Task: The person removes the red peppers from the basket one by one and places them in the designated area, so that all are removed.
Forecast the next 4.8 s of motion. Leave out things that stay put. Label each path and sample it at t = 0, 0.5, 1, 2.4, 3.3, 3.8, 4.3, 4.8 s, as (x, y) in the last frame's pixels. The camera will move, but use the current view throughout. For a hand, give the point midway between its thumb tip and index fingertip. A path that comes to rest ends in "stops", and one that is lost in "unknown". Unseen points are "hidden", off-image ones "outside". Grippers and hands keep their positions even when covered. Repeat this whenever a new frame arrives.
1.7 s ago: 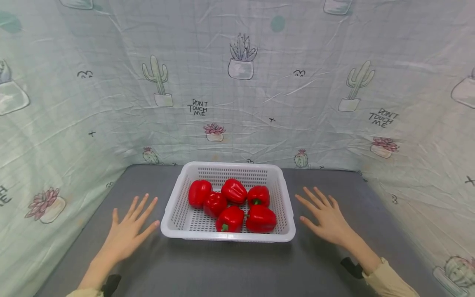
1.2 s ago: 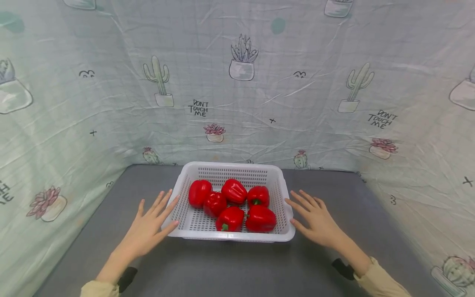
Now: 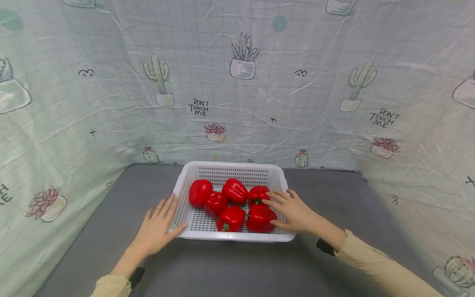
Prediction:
red bell pepper: (260, 219) (260, 219) (260, 220) (260, 218) (264, 217) (269, 213) (272, 209) (277, 199)
right hand: (266, 214) (259, 217) (256, 220) (252, 225) (256, 224) (260, 220) (263, 217) (268, 207)

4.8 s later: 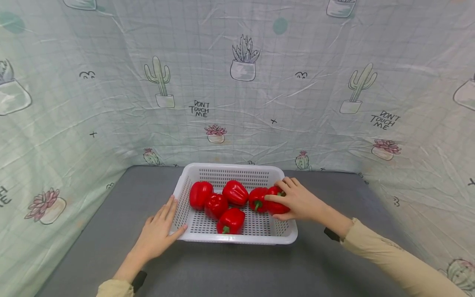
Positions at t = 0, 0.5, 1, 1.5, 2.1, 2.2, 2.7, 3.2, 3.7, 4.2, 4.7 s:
red bell pepper: (278, 200) (289, 187) (300, 177) (305, 175) (306, 174) (305, 175) (304, 177) stops
right hand: (269, 209) (280, 195) (291, 185) (296, 177) (300, 173) (300, 174) (299, 176) (298, 176) (297, 178) (298, 177) (290, 177)

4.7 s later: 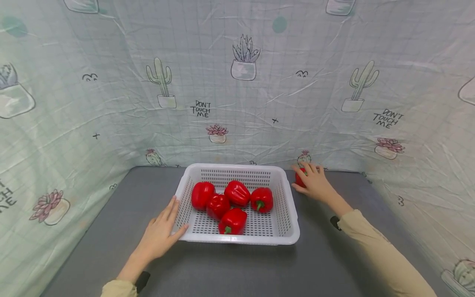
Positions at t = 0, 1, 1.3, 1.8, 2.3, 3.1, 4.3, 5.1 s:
right hand: (292, 176) (260, 199) (257, 206) (257, 208) (257, 208) (258, 206) (258, 206) (262, 201)

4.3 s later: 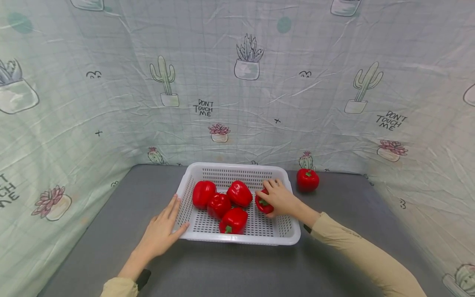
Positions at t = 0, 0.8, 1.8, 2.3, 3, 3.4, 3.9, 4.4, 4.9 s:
red bell pepper: (266, 200) (271, 197) (300, 185) (317, 183) (332, 178) (334, 176) (331, 179) (330, 181) (328, 182)
right hand: (259, 206) (264, 201) (295, 188) (312, 185) (329, 177) (331, 173) (327, 175) (324, 179) (323, 180)

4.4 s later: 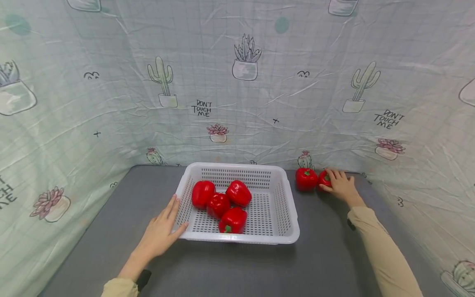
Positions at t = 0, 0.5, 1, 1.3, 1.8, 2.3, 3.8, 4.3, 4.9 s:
right hand: (322, 178) (322, 179) (323, 180) (322, 181) (323, 180) (314, 177) (247, 174) (231, 174) (229, 184)

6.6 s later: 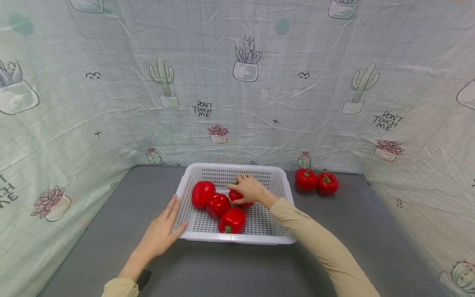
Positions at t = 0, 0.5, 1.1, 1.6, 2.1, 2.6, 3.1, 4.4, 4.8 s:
red bell pepper: (241, 196) (243, 190) (240, 183) (247, 179) (266, 180) (288, 182) (309, 181) (352, 184) (350, 186)
right hand: (228, 196) (231, 190) (230, 186) (238, 184) (258, 183) (280, 184) (306, 181) (351, 181) (347, 181)

